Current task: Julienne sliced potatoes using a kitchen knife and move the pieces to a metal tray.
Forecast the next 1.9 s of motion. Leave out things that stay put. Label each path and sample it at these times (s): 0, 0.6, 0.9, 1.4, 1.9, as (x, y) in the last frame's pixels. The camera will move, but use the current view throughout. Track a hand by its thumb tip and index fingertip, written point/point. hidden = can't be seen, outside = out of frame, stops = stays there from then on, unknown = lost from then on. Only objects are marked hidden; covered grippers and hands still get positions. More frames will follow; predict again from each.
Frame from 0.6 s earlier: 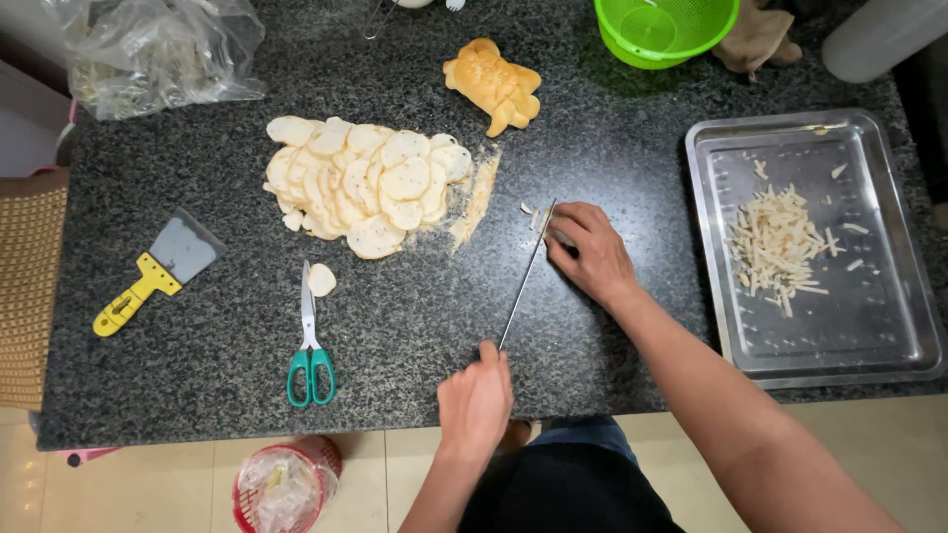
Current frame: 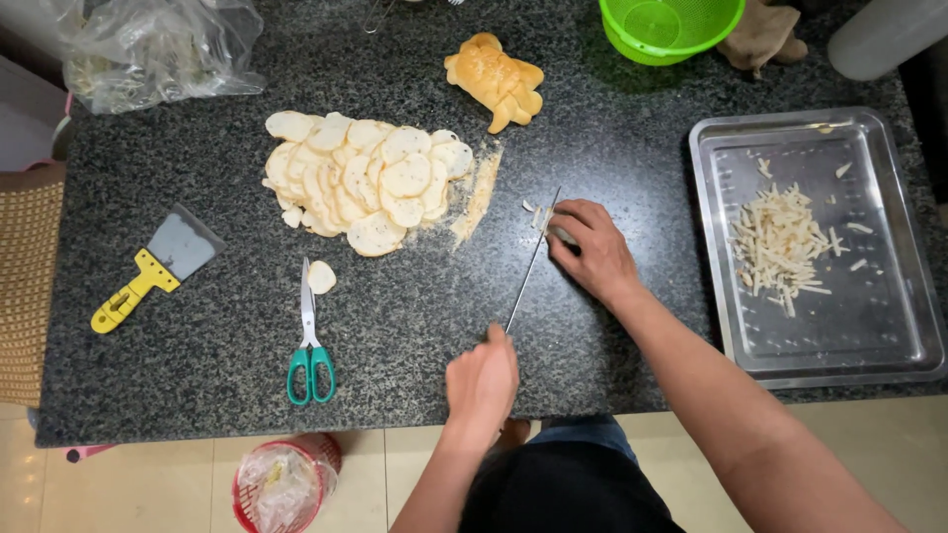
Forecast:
kitchen knife: (532, 266) (524, 287) (528, 278) stops
left hand: (507, 340)/(495, 345) (501, 359)/(489, 366) (506, 352)/(493, 357) (510, 346)/(495, 352) (512, 345)/(498, 352)

